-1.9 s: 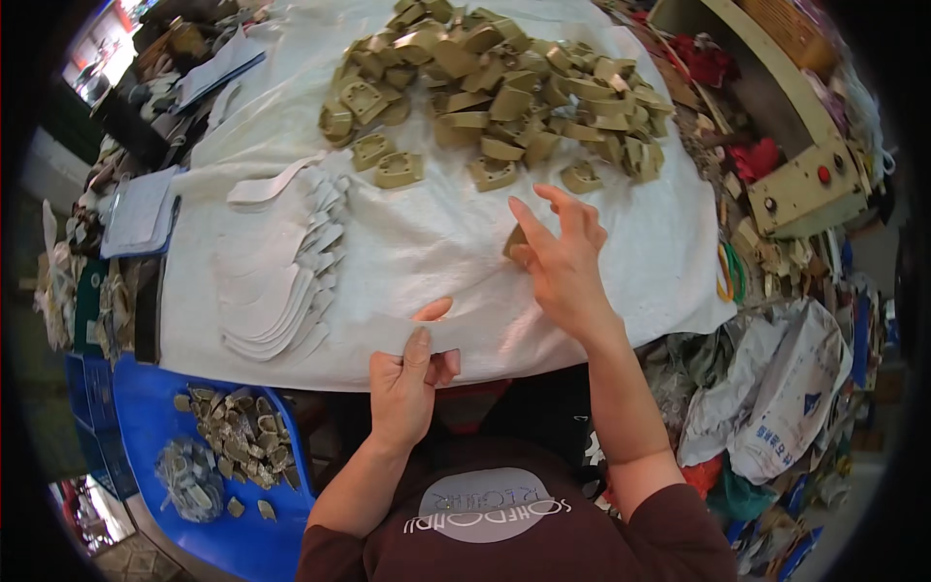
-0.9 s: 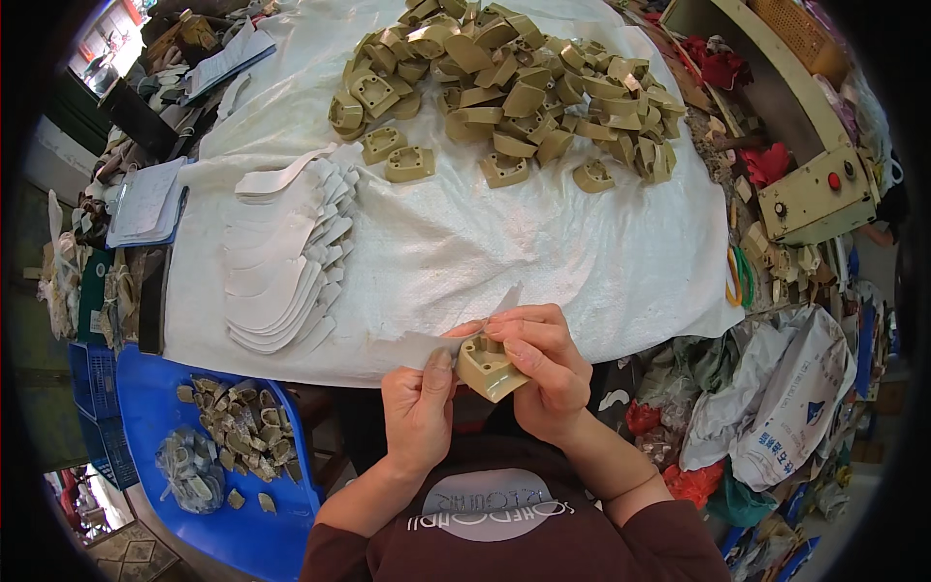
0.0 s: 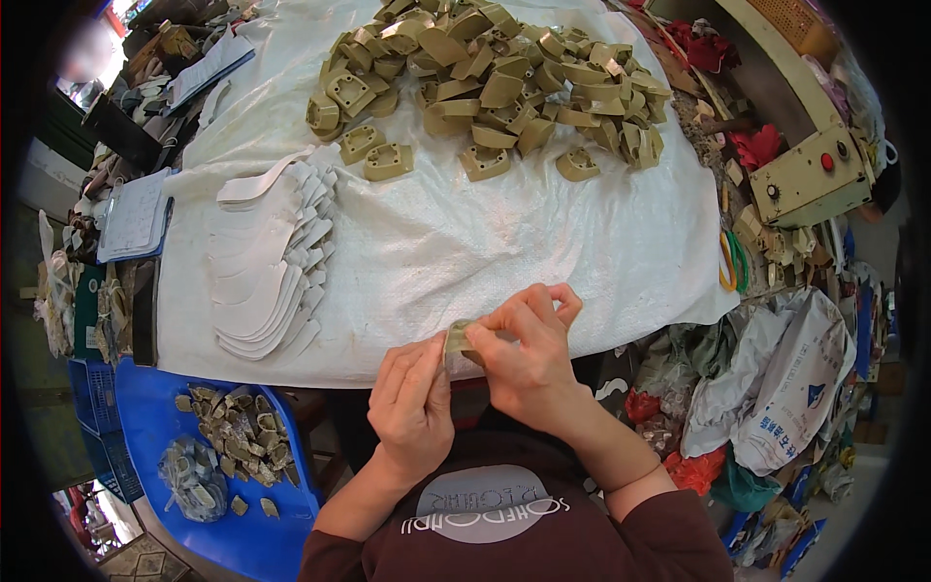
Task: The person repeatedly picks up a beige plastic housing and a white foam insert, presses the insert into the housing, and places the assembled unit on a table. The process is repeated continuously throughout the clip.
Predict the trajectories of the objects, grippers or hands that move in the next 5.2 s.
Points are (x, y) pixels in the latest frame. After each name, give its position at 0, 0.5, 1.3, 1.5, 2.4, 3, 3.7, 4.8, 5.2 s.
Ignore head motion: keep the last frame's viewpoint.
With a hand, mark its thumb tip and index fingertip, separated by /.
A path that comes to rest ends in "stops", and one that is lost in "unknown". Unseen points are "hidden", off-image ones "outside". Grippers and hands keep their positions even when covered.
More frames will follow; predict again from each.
beige plastic heel-shaped housing: (463, 340) (474, 375) (455, 381) (471, 375) (476, 373) (479, 361) (480, 368) (449, 367) (458, 349)
white curved strip with glittery face: (449, 338) (464, 376) (485, 341) (488, 349) (488, 371) (473, 358) (458, 368) (439, 343) (454, 346)
left hand: (442, 361)/(445, 337) (471, 376)/(459, 366) (465, 400)/(444, 400) (460, 396)/(457, 397) (464, 377)/(461, 383) (483, 365)/(471, 364) (464, 388)/(446, 302) (427, 357)/(410, 300) (484, 391)/(397, 297)
right hand: (486, 356)/(468, 335) (474, 388)/(463, 365) (509, 339)/(485, 328) (527, 344)/(496, 338) (477, 359)/(469, 325) (475, 358)/(484, 347) (482, 398)/(488, 322) (474, 375)/(436, 329) (463, 374)/(470, 306)

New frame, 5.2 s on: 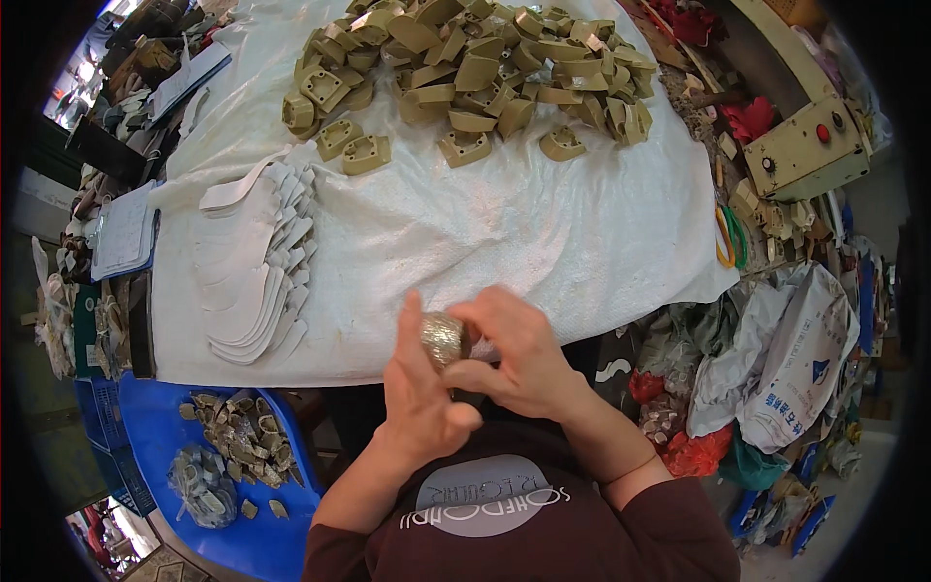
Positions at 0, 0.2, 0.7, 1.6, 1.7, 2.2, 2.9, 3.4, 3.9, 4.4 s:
beige plastic heel-shaped housing: (444, 340) (464, 341) (453, 355) (413, 345) (334, 364) hidden hidden hidden hidden hidden
white curved strip with glittery face: (439, 338) (470, 338) (453, 371) (424, 348) (342, 365) hidden hidden hidden hidden hidden
beige plastic heel-shaped housing: (561, 143) (561, 143) (561, 143) (561, 143) (561, 143) (561, 143) (561, 143) (556, 146) (606, 159) (617, 237)
white curved strip with glittery face: hidden hidden hidden hidden hidden hidden (334, 262) (400, 296) (389, 308) (389, 312)
left hand: (471, 384)/(379, 291) (480, 370)/(438, 304) (464, 367)/(442, 323) (436, 353)/(387, 331) (359, 371)/(306, 355) (252, 398)/(233, 384) (324, 380)/(288, 333) (366, 301)/(409, 277) (376, 311)/(409, 287) (368, 317)/(397, 292)
right hand: (450, 366)/(454, 296) (466, 356)/(465, 303) (468, 320)/(457, 320) (434, 331)/(413, 291) (408, 318)/(391, 281) (280, 298)/(255, 294) (394, 254)/(390, 249) (551, 160)/(555, 130) (589, 173)/(604, 149) (616, 251)/(625, 222)

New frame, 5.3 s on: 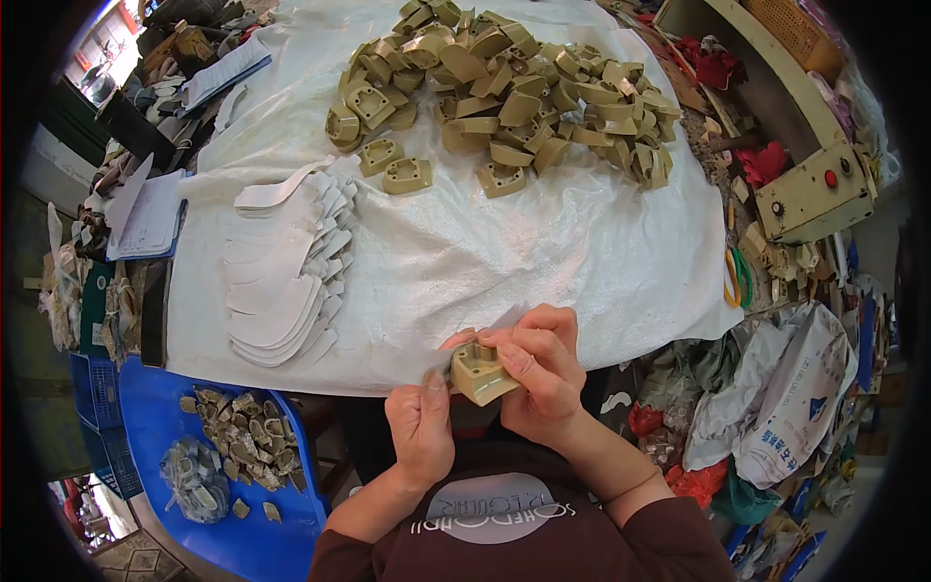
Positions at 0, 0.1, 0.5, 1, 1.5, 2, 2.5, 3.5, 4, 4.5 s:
beige plastic heel-shaped housing: (483, 372) (479, 365) (471, 351) (483, 363) (463, 369) (473, 392) (476, 376) (473, 369) (491, 373) (485, 385)
white curved strip with glittery face: (432, 362) (433, 362) (439, 357) (463, 363) (449, 360) (497, 358) (484, 366) (474, 362) (492, 369) (462, 376)
left hand: (438, 372)/(462, 342) (435, 371)/(454, 339) (435, 366)/(443, 347) (461, 366)/(454, 349) (462, 381)/(455, 379) (479, 409)/(471, 412) (476, 391)/(479, 395) (475, 371)/(465, 363) (482, 381)/(474, 374) (467, 384)/(462, 317)
right hand: (491, 362)/(496, 349) (490, 361)/(493, 345) (488, 385)/(475, 357) (488, 382)/(479, 360) (476, 390)/(471, 372) (532, 349)/(502, 340) (513, 378)/(484, 357) (486, 364)/(482, 346) (513, 359)/(498, 342) (484, 414)/(482, 343)

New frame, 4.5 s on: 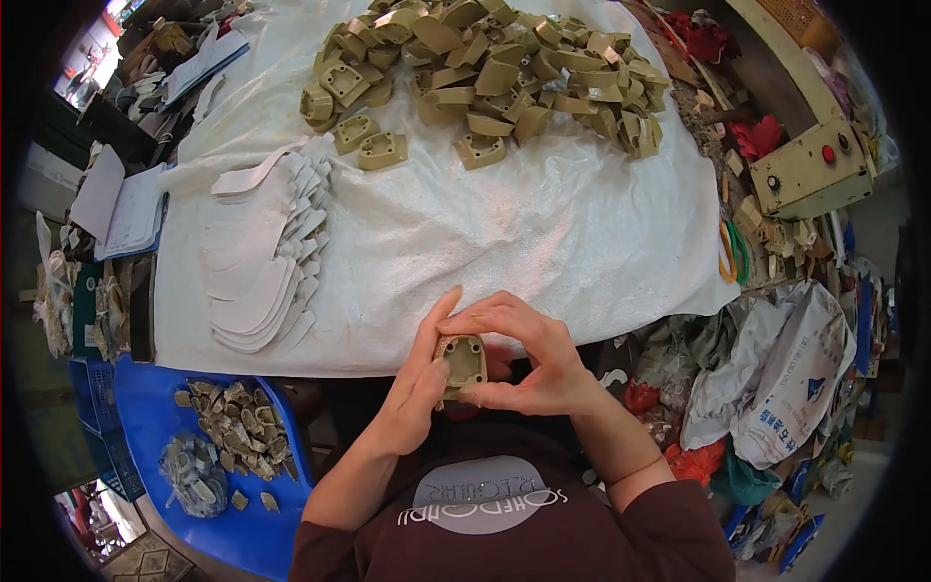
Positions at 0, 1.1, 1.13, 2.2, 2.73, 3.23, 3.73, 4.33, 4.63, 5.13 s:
beige plastic heel-shaped housing: (463, 364) (446, 346) (447, 346) (474, 359) (475, 352) (455, 339) (430, 342) (223, 435) hidden hidden
white curved strip with glittery face: (441, 355) (432, 319) (433, 317) (462, 379) (489, 373) (460, 346) (438, 319) (223, 435) hidden hidden
left hand: (445, 363)/(441, 294) (415, 337)/(415, 287) (405, 334)/(413, 285) (469, 371)/(467, 318) (492, 351)/(460, 323) (479, 337)/(441, 310) (440, 337)/(409, 304) (232, 432)/(204, 431) (232, 407)/(208, 394) (288, 356)/(280, 335)
right hand: (466, 395)/(459, 319) (477, 352)/(442, 300) (484, 349)/(441, 298) (486, 320)/(479, 330) (495, 315)/(471, 313) (473, 328)/(453, 301) (431, 341)/(424, 301) (418, 289)/(410, 261) (331, 309)/(315, 291) (299, 290)/(297, 290)

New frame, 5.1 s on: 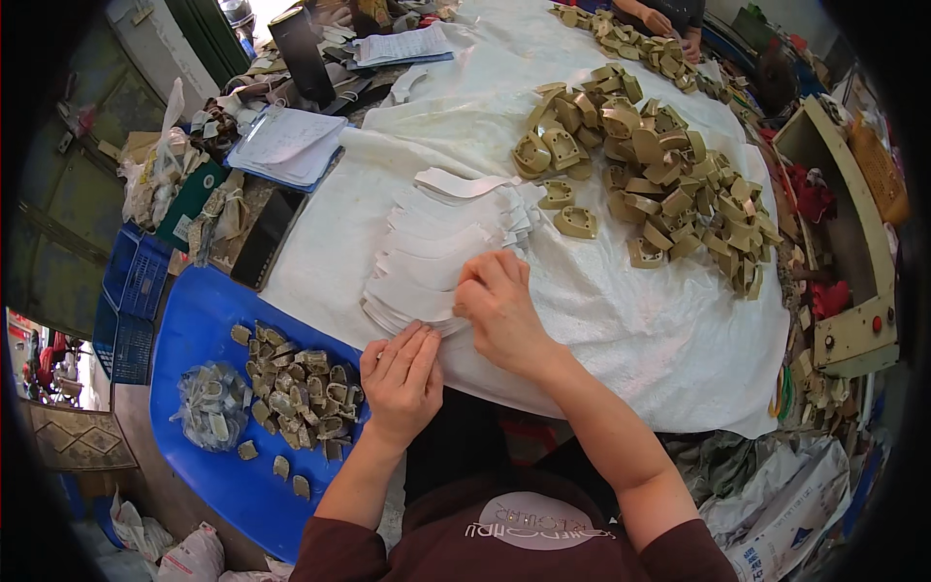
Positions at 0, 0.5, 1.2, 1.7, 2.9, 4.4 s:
white curved strip with glittery face: (429, 308) (562, 324) (533, 339) (555, 341) (605, 318) (631, 415)
beige plastic heel-shaped housing: hidden hidden (675, 243) (623, 318) (613, 341) hidden
left hand: (425, 355)/(435, 335) (511, 385)/(510, 350) (525, 335)/(546, 326) (552, 338)/(575, 316) (627, 311)/(638, 301) (681, 384)/(692, 365)
right hand: (470, 305)/(471, 304) (608, 349)/(619, 345) (657, 257)/(663, 247) (613, 336)/(632, 308) (599, 359)/(622, 334) (655, 361)/(639, 349)

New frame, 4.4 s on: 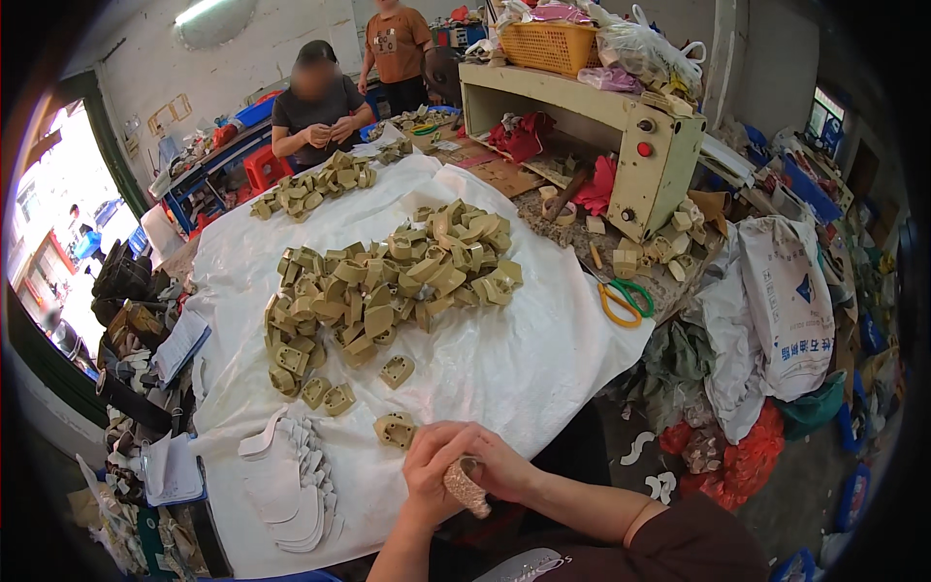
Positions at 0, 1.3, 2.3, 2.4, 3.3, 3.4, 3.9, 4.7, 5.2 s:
white curved strip with glittery face: (465, 487) (361, 453) (372, 464) (378, 477) (396, 486) (398, 486) (395, 506) (401, 499) (416, 493)
beige plastic heel-shaped housing: hidden (459, 431) (489, 386) (491, 390) (442, 483) (436, 494) (422, 506) (418, 492) (426, 488)
left hand: (453, 452)/(460, 427) (355, 453)/(354, 439) (360, 472)/(361, 447) (370, 480)/(367, 456) (387, 492)/(399, 467) (389, 493)/(402, 472) (394, 507)/(411, 485) (397, 505)/(400, 493) (421, 503)/(412, 488)
right hand: (460, 433)/(446, 435) (458, 437)/(457, 408) (496, 393)/(490, 371) (495, 404)/(491, 379) (452, 496)/(441, 473) (446, 497)/(434, 480) (432, 502)/(420, 498) (446, 504)/(422, 490) (450, 494)/(426, 481)

